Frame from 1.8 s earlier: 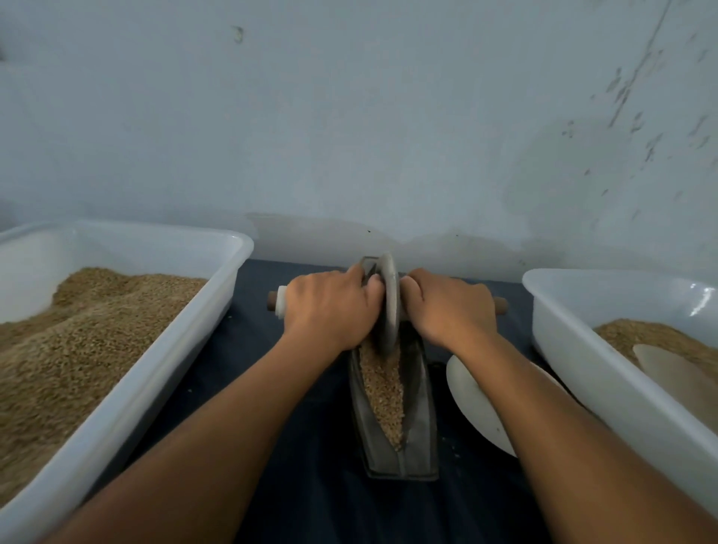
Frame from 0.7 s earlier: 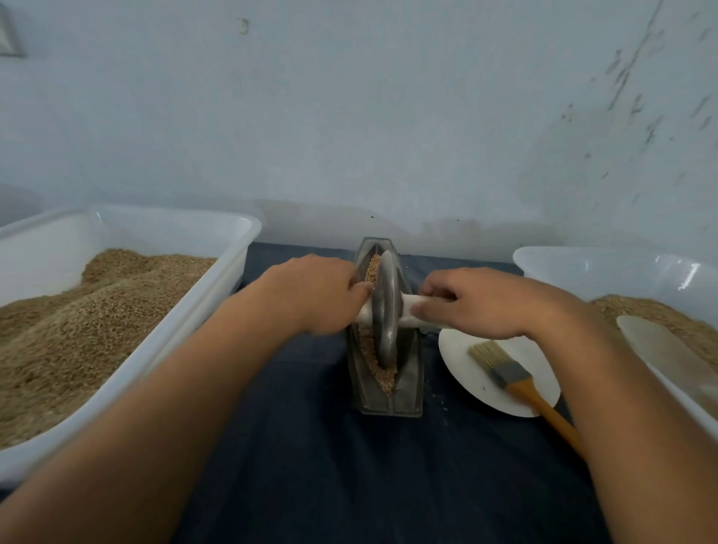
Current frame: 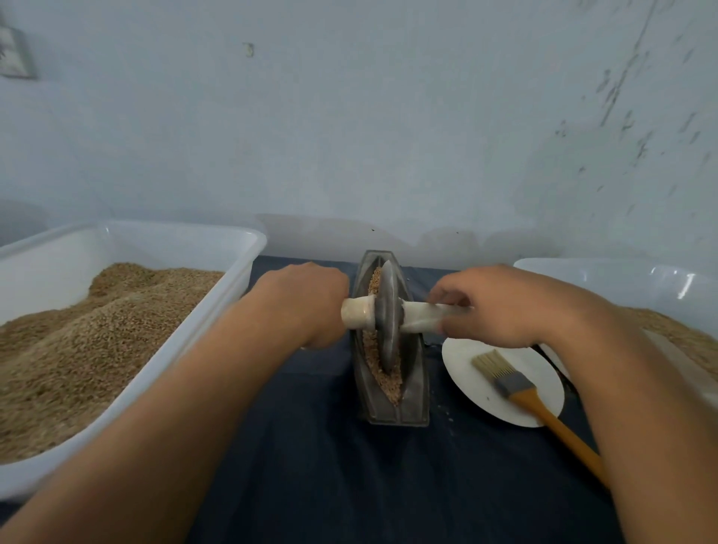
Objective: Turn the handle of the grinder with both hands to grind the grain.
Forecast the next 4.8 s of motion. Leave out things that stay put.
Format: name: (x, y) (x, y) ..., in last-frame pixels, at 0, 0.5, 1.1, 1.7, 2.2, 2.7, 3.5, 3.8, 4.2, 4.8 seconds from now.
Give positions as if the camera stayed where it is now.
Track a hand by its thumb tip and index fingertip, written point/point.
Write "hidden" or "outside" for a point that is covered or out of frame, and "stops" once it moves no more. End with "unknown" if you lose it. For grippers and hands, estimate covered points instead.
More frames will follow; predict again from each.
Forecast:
metal grinding wheel with wooden handle: (388, 315) (386, 302) (379, 284) (393, 276) (378, 278) (386, 297) (395, 321) (388, 302) (388, 284) (389, 286)
left hand: (338, 328)/(338, 309) (340, 330)/(341, 297) (361, 289)/(340, 258) (374, 266)/(361, 248) (360, 272)/(351, 269) (365, 296)/(348, 295) (364, 316)/(346, 308) (359, 303)/(352, 298) (366, 282)/(361, 277) (368, 283)/(361, 282)
right hand: (433, 326)/(425, 305) (428, 331)/(429, 318) (393, 290)/(404, 256) (409, 285)/(418, 276) (395, 278)/(397, 256) (417, 303)/(404, 296) (425, 317)/(445, 320) (429, 310)/(410, 299) (417, 285)/(403, 277) (417, 284)/(397, 275)

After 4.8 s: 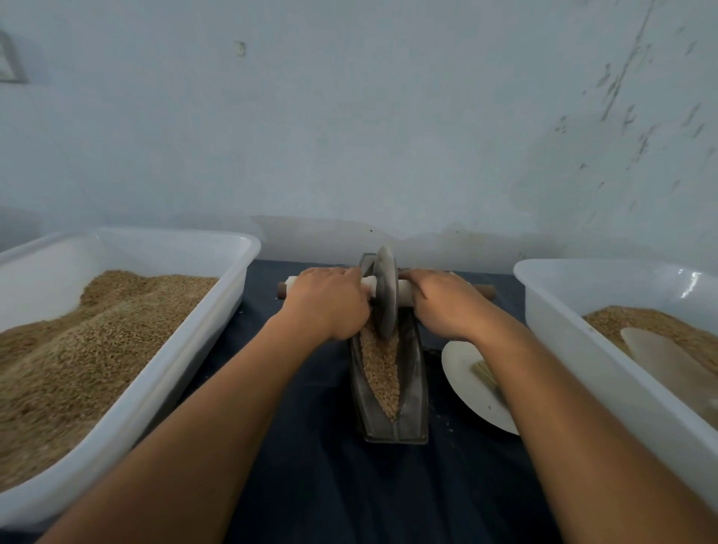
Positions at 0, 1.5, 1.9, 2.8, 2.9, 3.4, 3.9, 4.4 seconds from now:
metal grinding wheel with wooden handle: (386, 292) (386, 307) (389, 286) (387, 334) (387, 335) (386, 308) (382, 290) (387, 333)
left hand: (364, 289)/(358, 288) (358, 296)/(351, 308) (365, 269)/(358, 282) (368, 341)/(347, 322) (367, 344)/(346, 322) (353, 299)/(348, 303) (355, 283)/(352, 286) (366, 330)/(347, 319)
right hand: (415, 289)/(395, 279) (412, 301)/(413, 290) (417, 276)/(408, 276) (420, 348)/(423, 317) (421, 354)/(424, 318) (414, 303)/(419, 301) (411, 273)/(408, 277) (419, 343)/(421, 316)

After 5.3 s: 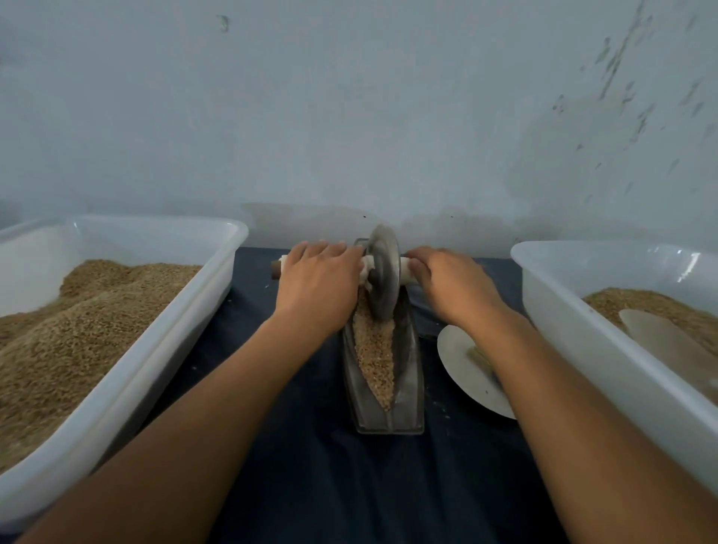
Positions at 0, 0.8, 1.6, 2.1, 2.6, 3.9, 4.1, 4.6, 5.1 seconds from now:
metal grinding wheel with wooden handle: (384, 271) (389, 322) (384, 271) (386, 318) (378, 289) (378, 295) (376, 270) (382, 303) (388, 317)
left hand: (353, 264)/(362, 247) (369, 305)/(354, 303) (353, 263)/(361, 253) (360, 309)/(363, 296) (349, 277)/(350, 280) (352, 283)/(355, 281) (345, 267)/(353, 259) (345, 294)/(354, 283) (364, 295)/(361, 289)
right hand: (412, 259)/(405, 260) (420, 335)/(428, 315) (414, 258)/(411, 261) (417, 330)/(422, 303) (404, 282)/(411, 275) (408, 296)/(416, 283) (406, 261)/(410, 259) (414, 313)/(427, 297) (420, 335)/(433, 308)

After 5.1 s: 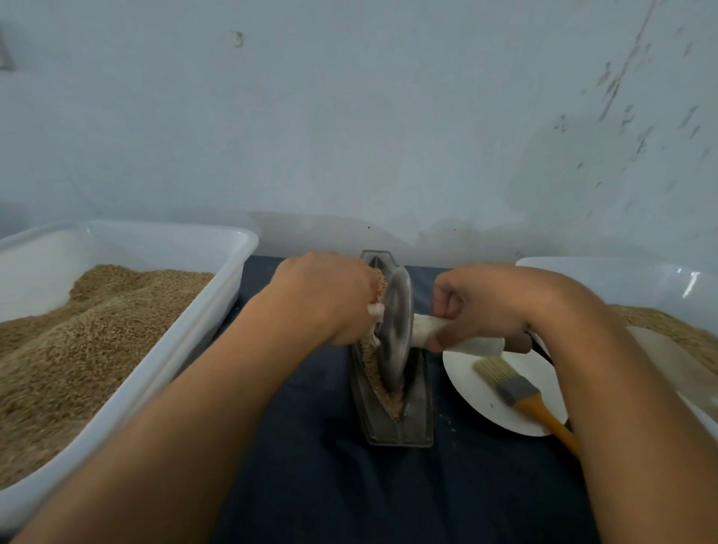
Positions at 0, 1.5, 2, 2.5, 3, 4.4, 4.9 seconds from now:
metal grinding wheel with wooden handle: (396, 329) (388, 292) (387, 307) (384, 324) (387, 285) (393, 279) (381, 290)
left hand: (373, 307)/(370, 301) (355, 285)/(359, 285) (363, 294)/(359, 293) (359, 312)/(356, 302) (359, 272)/(359, 277) (358, 269)/(364, 259) (346, 291)/(344, 281)
right hand: (427, 347)/(440, 321) (413, 289)/(418, 283) (417, 317)/(433, 304) (416, 337)/(437, 317) (413, 278)/(416, 276) (423, 271)/(426, 272) (412, 274)/(404, 269)

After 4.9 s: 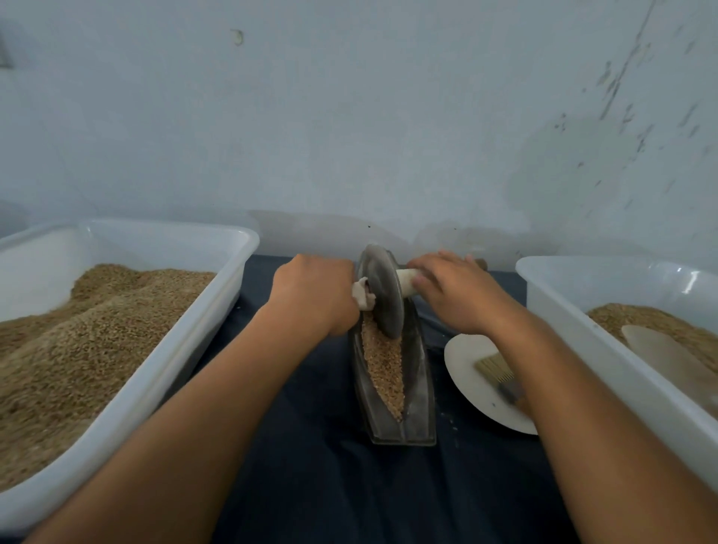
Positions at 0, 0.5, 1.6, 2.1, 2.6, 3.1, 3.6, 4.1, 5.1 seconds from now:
metal grinding wheel with wooden handle: (383, 289) (390, 322) (387, 282) (388, 328) (388, 299) (385, 293) (381, 333) (381, 283) (386, 314)
left hand: (348, 290)/(346, 280) (356, 314)/(352, 294) (349, 286)/(358, 272) (350, 333)/(346, 305) (349, 297)/(354, 287) (348, 295)/(353, 279) (350, 344)/(337, 312) (346, 293)/(353, 279) (360, 312)/(354, 295)
right hand: (414, 273)/(406, 268) (429, 331)/(437, 311) (423, 269)/(423, 279) (426, 335)/(437, 313) (418, 288)/(423, 287) (416, 282)/(417, 284) (418, 343)/(434, 313) (411, 268)/(417, 270) (413, 318)/(431, 309)

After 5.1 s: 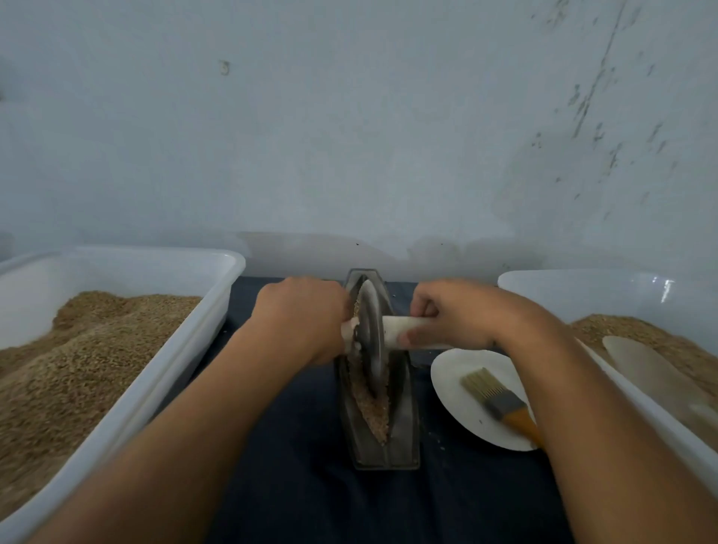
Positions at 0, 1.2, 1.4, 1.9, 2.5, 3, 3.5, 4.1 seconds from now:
metal grinding wheel with wooden handle: (371, 334) (367, 350) (373, 325) (377, 305) (366, 353) (378, 302) (375, 341) (371, 314)
left hand: (346, 334)/(340, 316) (344, 355)/(334, 328) (346, 324)/(343, 312) (346, 303)/(353, 286) (345, 360)/(333, 327) (351, 298)/(362, 280) (353, 336)/(345, 318) (340, 320)/(343, 306)
right hand: (398, 338)/(415, 327) (398, 360)/(417, 333) (397, 323)/(404, 322) (404, 294)/(410, 309) (402, 354)/(406, 346) (407, 290)/(413, 308) (407, 342)/(422, 337) (400, 302)/(406, 312)

